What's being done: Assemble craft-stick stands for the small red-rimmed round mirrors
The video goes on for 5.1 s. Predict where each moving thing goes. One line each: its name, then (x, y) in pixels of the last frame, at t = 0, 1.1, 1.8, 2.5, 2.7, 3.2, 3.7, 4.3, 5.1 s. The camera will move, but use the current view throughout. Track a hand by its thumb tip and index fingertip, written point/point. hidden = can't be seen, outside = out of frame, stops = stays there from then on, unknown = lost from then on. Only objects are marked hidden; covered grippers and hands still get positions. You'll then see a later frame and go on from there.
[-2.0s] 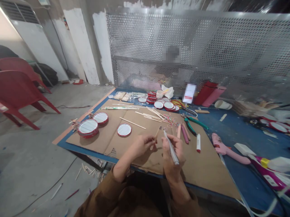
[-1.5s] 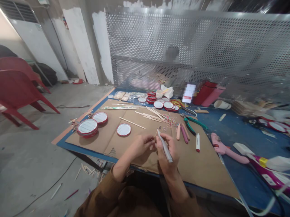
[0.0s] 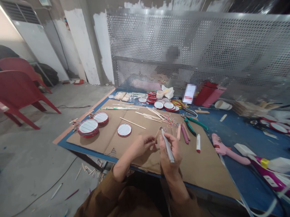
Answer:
wooden craft stick: (158, 133) (157, 133) (157, 132) (157, 133) (157, 133) (157, 133) (153, 132) (151, 132) (152, 135)
left hand: (155, 143)/(153, 148) (156, 142)/(153, 147) (155, 142)/(153, 147) (155, 142)/(153, 148) (155, 142)/(153, 148) (155, 142)/(153, 147) (154, 140)/(152, 143) (154, 139)/(150, 142) (152, 141)/(148, 146)
right hand: (161, 138)/(163, 135) (160, 139)/(161, 135) (161, 139)/(162, 135) (163, 139)/(164, 135) (161, 139)/(163, 135) (160, 139)/(162, 135) (164, 139)/(161, 135) (186, 132)/(182, 131) (174, 131)/(174, 130)

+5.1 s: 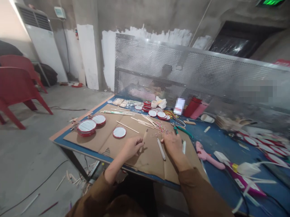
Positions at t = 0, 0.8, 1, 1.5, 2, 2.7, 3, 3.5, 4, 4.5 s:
peach marker: (163, 138) (165, 142) (164, 145) (156, 150) (155, 149) (155, 149) (155, 150) (155, 149) (154, 149) (156, 148)
right hand: (164, 137)/(164, 136) (160, 136)/(160, 138) (161, 137)/(160, 137) (153, 144)/(151, 143) (152, 143)/(150, 142) (151, 144)/(150, 142) (151, 144)/(151, 143) (150, 143)/(151, 143) (150, 143)/(149, 143) (152, 141)/(152, 142)

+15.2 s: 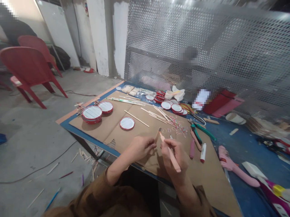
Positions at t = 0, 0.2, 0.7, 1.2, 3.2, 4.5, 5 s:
wooden craft stick: (157, 136) (157, 136) (157, 136) (157, 136) hidden (169, 128) hidden
peach marker: (171, 153) (171, 153) (171, 154) (176, 152) (157, 134) (196, 125) (188, 136)
right hand: (164, 144)/(163, 142) (164, 143)/(163, 142) (163, 143)/(163, 142) (167, 145)/(164, 139) (150, 131)/(147, 132) (192, 115)/(184, 121) (181, 130)/(174, 129)

